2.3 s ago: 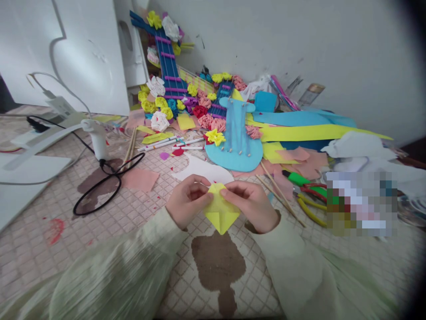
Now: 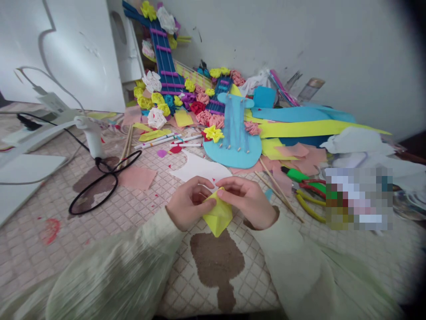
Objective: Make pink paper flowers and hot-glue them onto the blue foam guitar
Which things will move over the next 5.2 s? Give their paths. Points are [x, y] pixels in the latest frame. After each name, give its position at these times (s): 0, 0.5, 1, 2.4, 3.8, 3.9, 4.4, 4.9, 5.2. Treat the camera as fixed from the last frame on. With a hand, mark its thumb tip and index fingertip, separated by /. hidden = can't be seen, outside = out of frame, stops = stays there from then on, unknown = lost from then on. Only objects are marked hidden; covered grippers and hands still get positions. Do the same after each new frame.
folded yellow paper: [218, 214] [220, 216] [220, 216] [220, 214] [220, 199] [215, 195] [215, 180] stops
white guitar-shaped paper cutout: [201, 169] [201, 169] [201, 169] [201, 169] [201, 169] [201, 169] [208, 179] [205, 169] [205, 169]
left hand: [219, 204]/[213, 190] [219, 205]/[214, 192] [217, 204]/[214, 192] [215, 193]/[206, 202] [222, 196]/[214, 193] [218, 191]/[213, 190] [201, 168]/[200, 160] [202, 192]/[210, 190] [205, 196]/[210, 191]
right hand: [217, 193]/[216, 187] [216, 194]/[216, 187] [217, 193]/[217, 186] [220, 190]/[221, 181] [243, 177]/[233, 165] [240, 189]/[234, 167] [230, 182]/[221, 182] stops

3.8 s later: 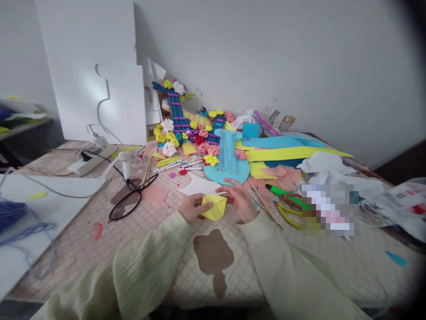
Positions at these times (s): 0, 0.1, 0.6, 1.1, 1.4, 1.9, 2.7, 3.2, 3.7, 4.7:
folded yellow paper: [214, 207] [211, 204] [212, 194] [212, 193] [211, 194] stops
white guitar-shaped paper cutout: [199, 186] [199, 186] [206, 193] [204, 189] stops
left hand: [215, 204]/[211, 204] [213, 201]/[210, 202] [201, 185]/[201, 180] [203, 204]/[209, 203] [205, 207]/[209, 204] [205, 206]/[204, 207] [203, 200]/[204, 200] [203, 202]/[203, 202] [204, 200]/[201, 202] [204, 200]/[200, 200]
right hand: [228, 190]/[223, 183] [227, 199]/[224, 184] [223, 196]/[217, 196] [221, 198]/[218, 200] [223, 196]/[216, 199] [217, 209]/[217, 204] [214, 204]/[215, 202] [214, 203]/[215, 203] stops

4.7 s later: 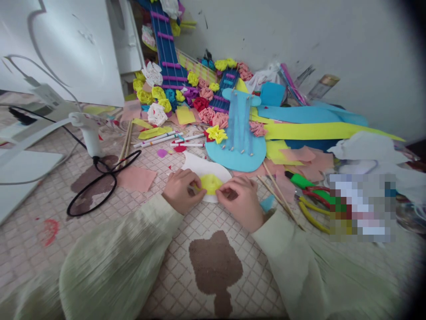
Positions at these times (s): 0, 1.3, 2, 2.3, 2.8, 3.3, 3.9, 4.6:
folded yellow paper: [211, 185] [211, 185] [214, 198] [213, 199] [214, 201] [212, 202] [224, 209] [209, 181]
white guitar-shaped paper cutout: [205, 174] [205, 174] [205, 174] [205, 174] [205, 174] [205, 174] [205, 174] [214, 190]
left hand: [204, 190]/[199, 190] [199, 192]/[195, 187] [199, 193]/[200, 176] [197, 187]/[200, 177] [200, 191]/[200, 178] [199, 183]/[199, 176] [196, 183]/[199, 177] [209, 178]/[212, 175]
right hand: [219, 191]/[222, 196] [226, 196]/[218, 199] [209, 185]/[207, 186] [210, 189]/[209, 185] [209, 189]/[209, 188] [211, 189]/[210, 190] [226, 194]/[227, 190] [230, 178]/[223, 172]

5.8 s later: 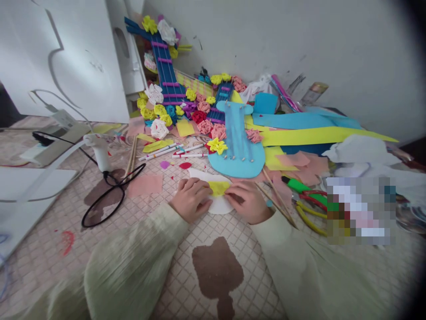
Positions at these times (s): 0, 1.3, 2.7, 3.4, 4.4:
left hand: [210, 200]/[213, 194] [213, 191]/[209, 192] [211, 193]/[214, 192] [213, 194]/[217, 193] [209, 188]/[214, 186]
right hand: [227, 195]/[224, 194] [225, 191]/[228, 195] [233, 197]/[227, 197] [225, 192]/[219, 192] [220, 185]/[218, 186]

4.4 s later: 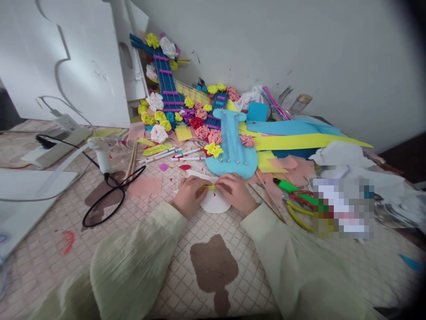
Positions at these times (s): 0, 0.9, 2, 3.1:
folded yellow paper: [212, 188] [211, 191] [210, 193] [191, 180]
left hand: [206, 189]/[211, 187] [208, 193]/[210, 192] [201, 191]/[203, 195] [182, 178]/[183, 184]
right hand: [217, 186]/[215, 187] [215, 192]/[211, 192] [219, 192]/[215, 195] [200, 180]/[200, 175]

